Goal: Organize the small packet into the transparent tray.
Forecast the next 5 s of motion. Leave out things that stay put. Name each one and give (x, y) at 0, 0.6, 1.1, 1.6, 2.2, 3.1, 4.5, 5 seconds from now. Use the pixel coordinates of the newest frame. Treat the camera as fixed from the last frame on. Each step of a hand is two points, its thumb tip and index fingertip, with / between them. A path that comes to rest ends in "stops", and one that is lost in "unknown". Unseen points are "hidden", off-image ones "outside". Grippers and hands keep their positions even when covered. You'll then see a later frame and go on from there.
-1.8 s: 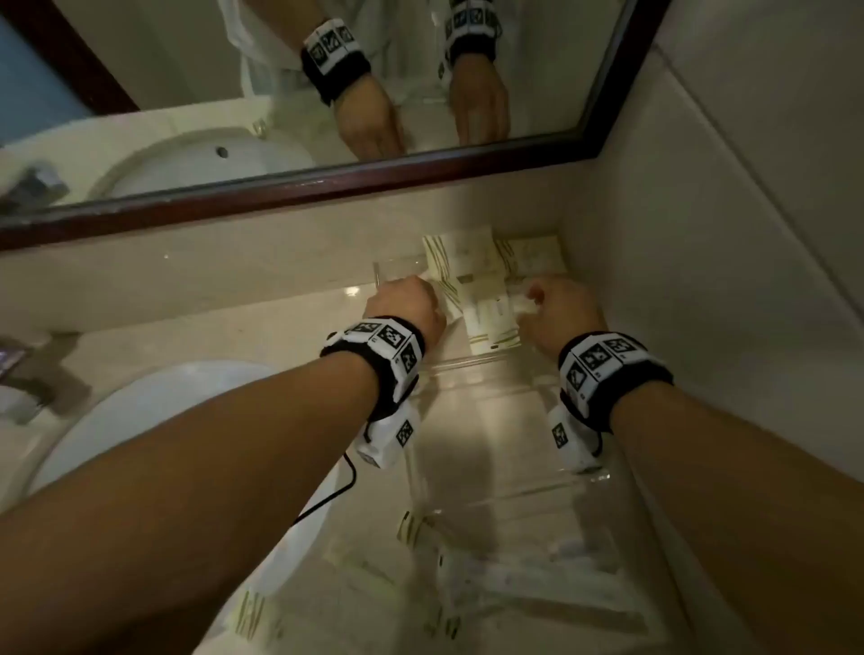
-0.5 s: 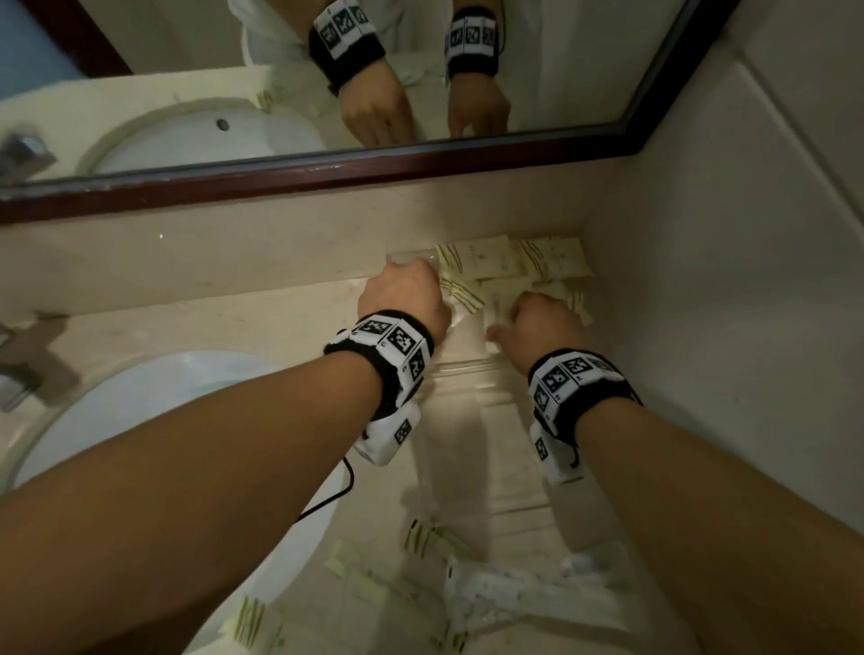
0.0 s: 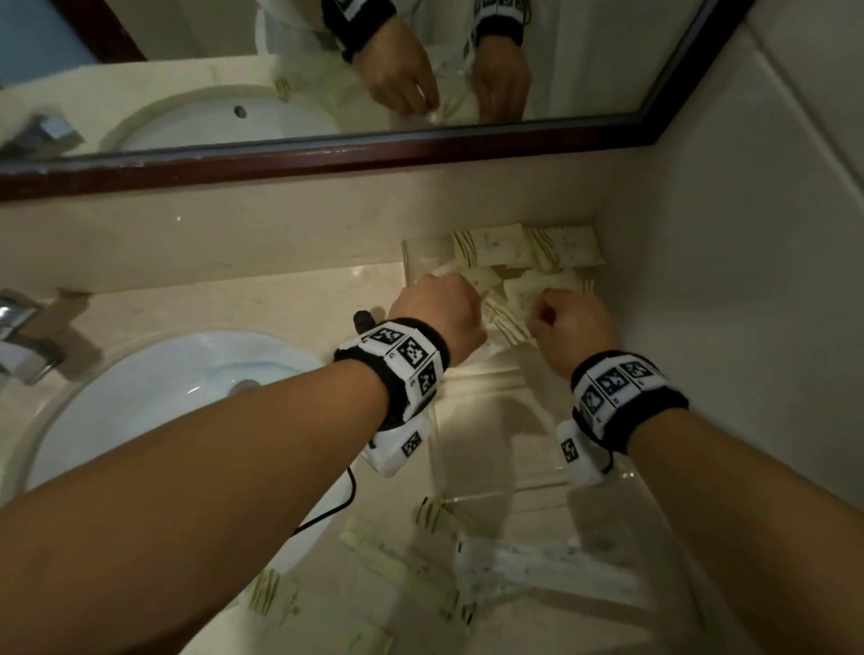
small cream striped packet: (478, 282) (491, 441) (497, 471) (493, 466) (484, 456) stops
small cream striped packet: (510, 319) (521, 441) (524, 465) (522, 456) (543, 449) stops
small cream striped packet: hidden (458, 286) (458, 286) (458, 286) (476, 281) (476, 294) (491, 387) (489, 400)
small cream striped packet: (540, 286) (540, 286) (540, 286) (540, 286) (540, 294) (535, 305) (540, 391) (509, 394)
left hand: (480, 323)/(478, 324) (487, 440)/(481, 436) (481, 467)/(490, 460) (496, 446)/(481, 424) (486, 286)/(464, 259) (463, 295)/(458, 292) (474, 394)/(477, 397) (467, 410)/(469, 399)
right hand: (536, 320)/(537, 327) (566, 449)/(560, 455) (549, 464)/(549, 458) (544, 459)/(546, 451) (545, 301)/(563, 270) (544, 305)/(546, 306) (547, 406)/(548, 404) (518, 412)/(520, 395)

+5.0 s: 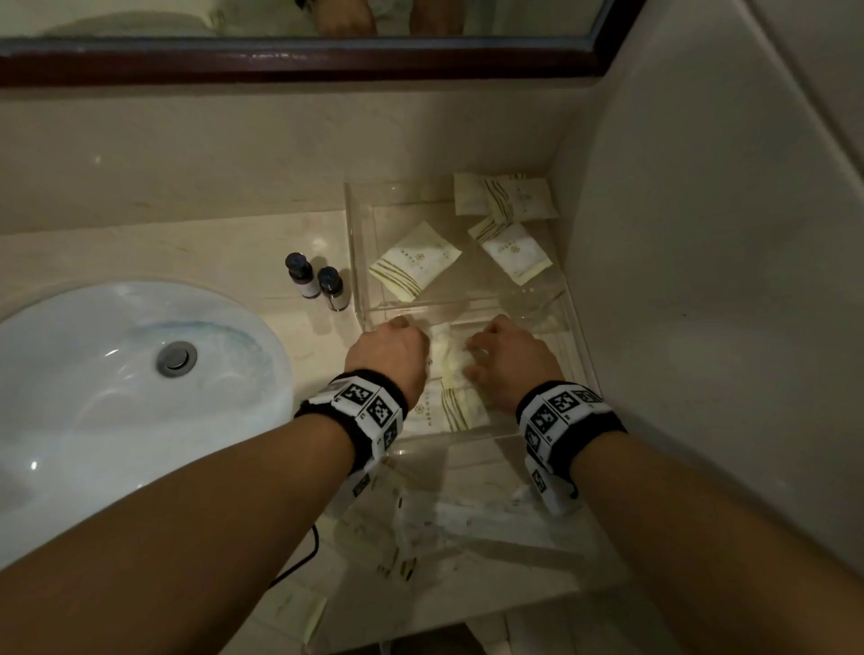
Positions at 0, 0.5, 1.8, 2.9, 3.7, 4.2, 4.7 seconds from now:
small cream striped packet: (462, 354) (484, 357) stops
small cream striped packet: (414, 261) (431, 247) (485, 335) hidden hidden hidden hidden
small cream striped packet: (513, 251) (505, 219) (521, 313) (565, 330) hidden hidden hidden
small cream striped packet: (473, 193) (473, 193) (473, 193) (473, 193) (473, 193) (493, 196) (469, 292)
small cream striped packet: (521, 199) (521, 199) (521, 199) (521, 199) (520, 199) (514, 211) (522, 294)
left hand: (412, 362)/(416, 352) (449, 271)/(436, 259) (477, 332)/(475, 337) (530, 328)/(526, 316) (488, 188)/(480, 171) (477, 199)/(469, 203) (447, 293)/(450, 300)
right hand: (465, 364)/(469, 348) (506, 262)/(514, 258) (526, 337)/(524, 337) (531, 363)/(532, 354) (510, 204)/(531, 198) (528, 216)/(520, 220) (533, 298)/(531, 309)

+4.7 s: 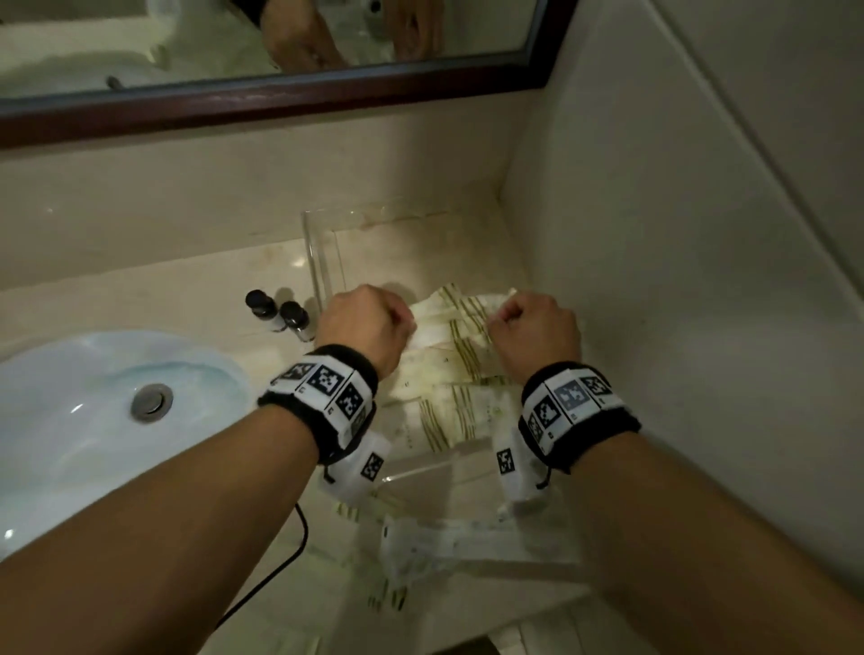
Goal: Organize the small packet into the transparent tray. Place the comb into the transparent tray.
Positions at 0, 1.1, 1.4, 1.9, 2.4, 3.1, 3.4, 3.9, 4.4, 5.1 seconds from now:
small cream striped packet: (433, 313) (420, 354) (420, 354) (420, 354) hidden hidden hidden hidden hidden hidden
small cream striped packet: (486, 309) (500, 349) stops
long white wrapped packet: (486, 539) (486, 539) (496, 530) (512, 516) (500, 381) (471, 347) (458, 327) (463, 352) (455, 395) (433, 408)
long white wrapped packet: (459, 550) (459, 550) (457, 551) (454, 554) (452, 556) (454, 483) (422, 444) (419, 445) (441, 446) (435, 448)
left hand: (410, 317)/(414, 324) (426, 421)/(423, 420) (485, 535)/(479, 497) (484, 535)/(487, 506) (459, 418)/(461, 407) (440, 382)/(438, 369) (422, 366)/(420, 358) (433, 383)/(433, 377) (470, 418)/(454, 393) (339, 477)/(325, 482)
right hand: (498, 313)/(497, 323) (478, 405)/(486, 407) (488, 425)/(499, 429) (565, 480)/(576, 488) (503, 534)/(499, 521) (491, 473)/(480, 469) (456, 424)/(453, 419) (432, 441)/(465, 446) (472, 414)/(476, 425) (390, 544)/(409, 509)

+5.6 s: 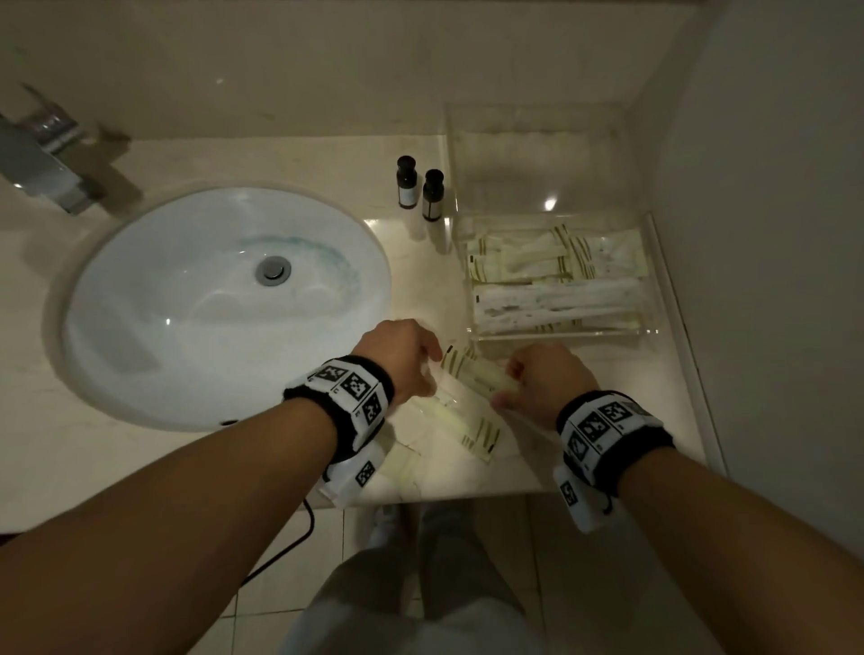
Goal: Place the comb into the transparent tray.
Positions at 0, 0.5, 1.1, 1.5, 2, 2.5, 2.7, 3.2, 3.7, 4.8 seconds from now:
long cream striped packet: (483, 375) (487, 370) (529, 276) (538, 275) (549, 261) (549, 261) (549, 261) (549, 261) (549, 261) hidden
long cream striped packet: (455, 421) (453, 417) (468, 376) (496, 288) (571, 270) (564, 271) (549, 278) (549, 278) (549, 278) hidden
long cream striped packet: (396, 463) (396, 463) (396, 463) (396, 463) (396, 463) (396, 463) (396, 463) (396, 463) (321, 420) (528, 256)
left hand: (435, 389)/(438, 360) (419, 402)/(425, 375) (425, 372)/(420, 358) (458, 312)/(441, 292) (530, 241)/(539, 243) (540, 244)/(537, 236) (524, 243)/(519, 223) (343, 285)/(326, 284) (205, 395)/(201, 409) (297, 284)/(298, 296)
right hand: (489, 402)/(510, 381) (496, 390)/(521, 390) (558, 282)/(545, 287) (563, 276)/(564, 285) (635, 270)/(636, 280) (622, 244)/(626, 261) (603, 241)/(608, 257) (429, 303)/(439, 316) (314, 450)/(346, 412) (564, 250)/(554, 257)

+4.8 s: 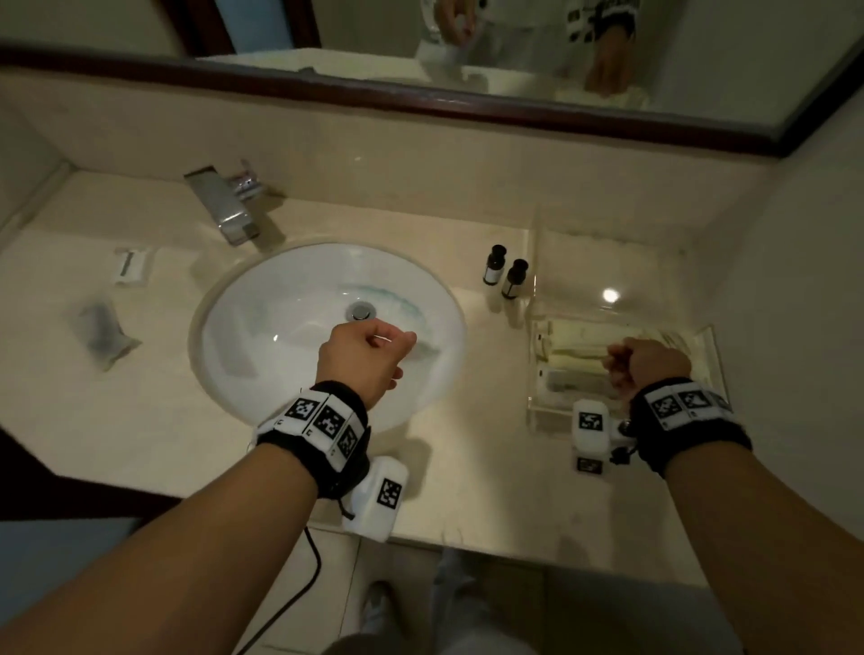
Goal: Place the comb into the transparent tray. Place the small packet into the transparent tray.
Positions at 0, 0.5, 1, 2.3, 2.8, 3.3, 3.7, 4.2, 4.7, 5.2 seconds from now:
frosted packet with dark item: (104, 334) (104, 334) (104, 334) (94, 318) (85, 314) (95, 306) (132, 204) (473, 195) (663, 306) (658, 330)
small white soap packet: (130, 265) (130, 265) (130, 265) (110, 256) (111, 263) (143, 271) (180, 184) (517, 179) (722, 308) (729, 339)
left hand: (408, 331)/(405, 341) (461, 303)/(453, 313) (385, 254)/(383, 267) (105, 308)/(80, 307) (86, 299)/(84, 308) (99, 294)/(99, 312) (154, 200)/(152, 222) (481, 208)/(468, 219) (641, 320)/(630, 323) (625, 322)/(625, 334)
right hand: (628, 344)/(618, 348) (621, 339)/(612, 354) (564, 203)/(568, 211) (95, 258)/(123, 242) (114, 262)/(126, 261) (145, 270)/(163, 271) (182, 199)/(197, 199) (514, 194)/(520, 200) (718, 318)/(719, 327) (725, 346)/(722, 356)

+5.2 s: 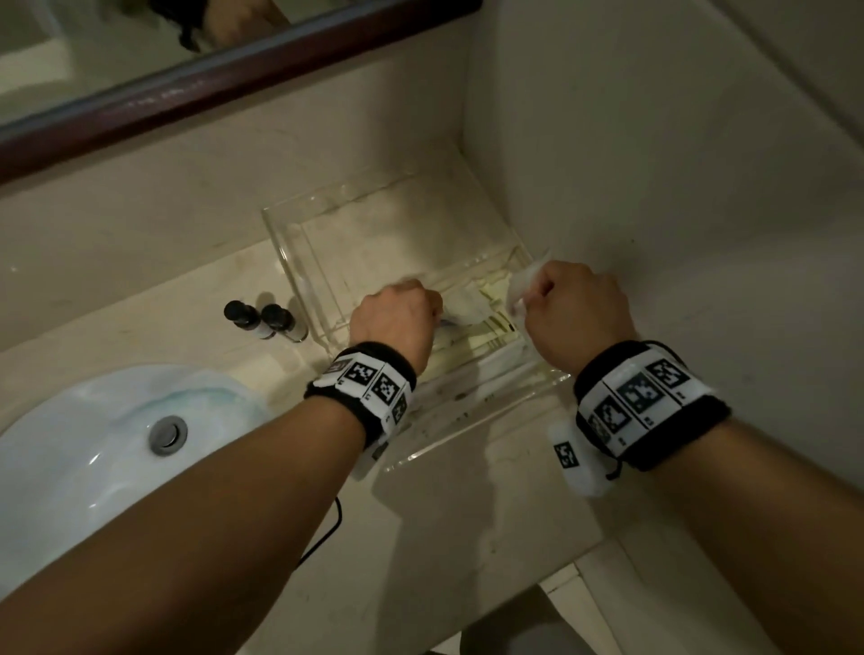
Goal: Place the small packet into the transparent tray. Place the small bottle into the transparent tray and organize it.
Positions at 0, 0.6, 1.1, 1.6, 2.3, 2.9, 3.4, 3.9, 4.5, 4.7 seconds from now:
frosted packet with dark item: (458, 311) (459, 307) (445, 313) (429, 321) (410, 328) (392, 335) stops
small white soap packet: (527, 286) (495, 358) (458, 359) (452, 364) (458, 366) stops
small black-capped bottle: (250, 320) (250, 320) (250, 320) (250, 320) (248, 315) (263, 317) (323, 324) (369, 380) (370, 389) (368, 389)
small black-capped bottle: (285, 323) (285, 323) (285, 323) (285, 323) (280, 322) (292, 312) (391, 264) (522, 305) (513, 308) (514, 306)
left hand: (426, 310)/(435, 320) (434, 306)/(438, 306) (437, 318)/(433, 315) (420, 315)/(420, 307) (226, 305)/(217, 285) (258, 325)/(241, 303) (314, 323)/(297, 314) (377, 371)/(347, 361) (373, 372)/(343, 361) (370, 372)/(337, 366)
right hand: (528, 292)/(533, 298) (496, 330)/(511, 344) (454, 363)/(479, 372) (451, 343)/(464, 353) (251, 310)/(271, 291) (275, 322)/(284, 317) (362, 276)/(383, 266) (522, 319)/(531, 306) (505, 321)/(515, 303) (502, 321)/(513, 299)

